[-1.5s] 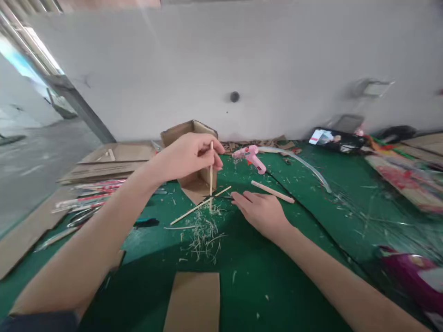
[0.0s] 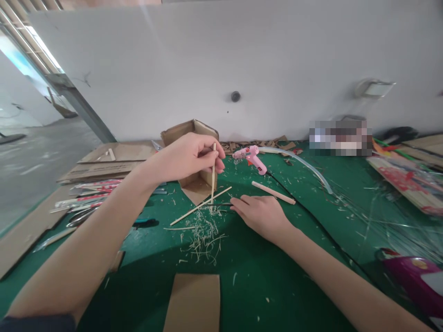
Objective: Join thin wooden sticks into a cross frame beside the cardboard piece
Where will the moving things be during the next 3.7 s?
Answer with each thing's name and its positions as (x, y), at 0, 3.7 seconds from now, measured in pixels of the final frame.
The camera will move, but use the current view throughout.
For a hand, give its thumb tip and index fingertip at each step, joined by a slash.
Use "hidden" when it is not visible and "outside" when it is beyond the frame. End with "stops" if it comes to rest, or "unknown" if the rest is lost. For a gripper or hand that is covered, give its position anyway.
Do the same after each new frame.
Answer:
left hand: (220, 157)/(225, 164) (211, 152)/(218, 160)
right hand: (237, 205)/(238, 203) (335, 153)/(348, 152)

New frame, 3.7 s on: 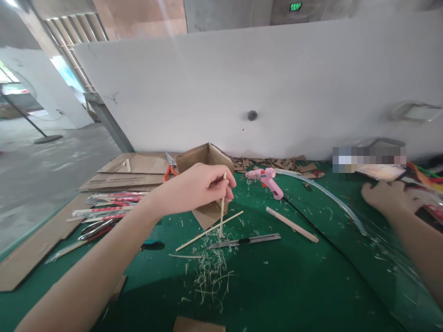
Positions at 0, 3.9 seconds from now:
right hand: (367, 181)/(383, 181) (357, 179)/(391, 169)

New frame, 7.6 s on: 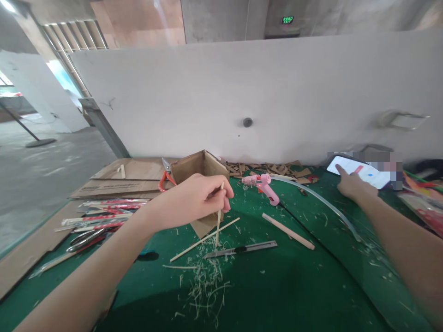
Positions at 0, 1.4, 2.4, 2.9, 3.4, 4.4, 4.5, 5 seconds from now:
right hand: (339, 181)/(339, 165) (360, 183)/(387, 178) (362, 182)/(383, 175) (341, 180)/(353, 163) (340, 177)/(341, 166) (339, 178)/(341, 164) (339, 178)/(340, 165) (340, 177)/(339, 168)

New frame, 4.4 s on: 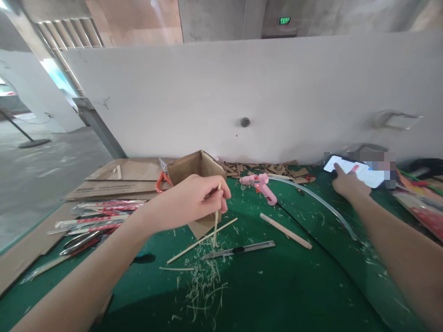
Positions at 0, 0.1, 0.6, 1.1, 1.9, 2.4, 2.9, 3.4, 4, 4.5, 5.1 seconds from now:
right hand: (335, 177)/(337, 163) (335, 177)/(336, 165) (336, 177)/(335, 167) (336, 176)/(346, 164) (338, 177)/(354, 163) (337, 177)/(354, 163) (338, 178)/(354, 164) (336, 178)/(355, 162) (338, 177)/(354, 164) (336, 175)/(353, 162) (333, 178)/(341, 161)

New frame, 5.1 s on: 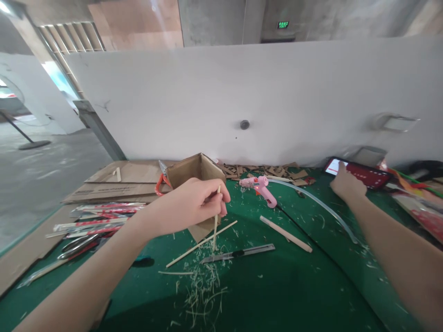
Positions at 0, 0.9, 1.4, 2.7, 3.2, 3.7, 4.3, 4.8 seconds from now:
right hand: (333, 180)/(341, 163) (329, 178)/(336, 161) (328, 177)/(336, 159) (338, 181)/(346, 172) (344, 182)/(357, 176) (343, 181)/(357, 175) (342, 180)/(355, 173) (342, 180)/(360, 174)

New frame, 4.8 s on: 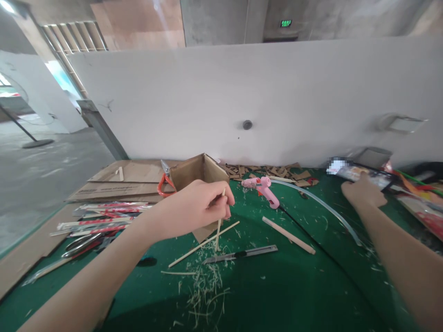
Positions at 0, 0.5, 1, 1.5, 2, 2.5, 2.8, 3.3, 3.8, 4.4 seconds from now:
thin wooden stick: (220, 219) (220, 219) (220, 220) (220, 220) (218, 229) (209, 226) (211, 232) (220, 234) (216, 233) (219, 239)
metal utility knife: (242, 254) (242, 254) (242, 254) (242, 254) (242, 254) (242, 254) (242, 254) (247, 258) (246, 244) (246, 239)
left hand: (224, 201)/(230, 212) (223, 201)/(230, 212) (222, 202)/(230, 213) (221, 203)/(229, 214) (225, 206)/(230, 217) (214, 198)/(217, 210) (215, 203)/(217, 217) (228, 207)/(230, 221) (222, 209)/(232, 201) (226, 209)/(238, 199)
right hand: (346, 181)/(363, 175) (340, 181)/(347, 183) (339, 183)/(354, 185) (338, 184)/(355, 186) unknown

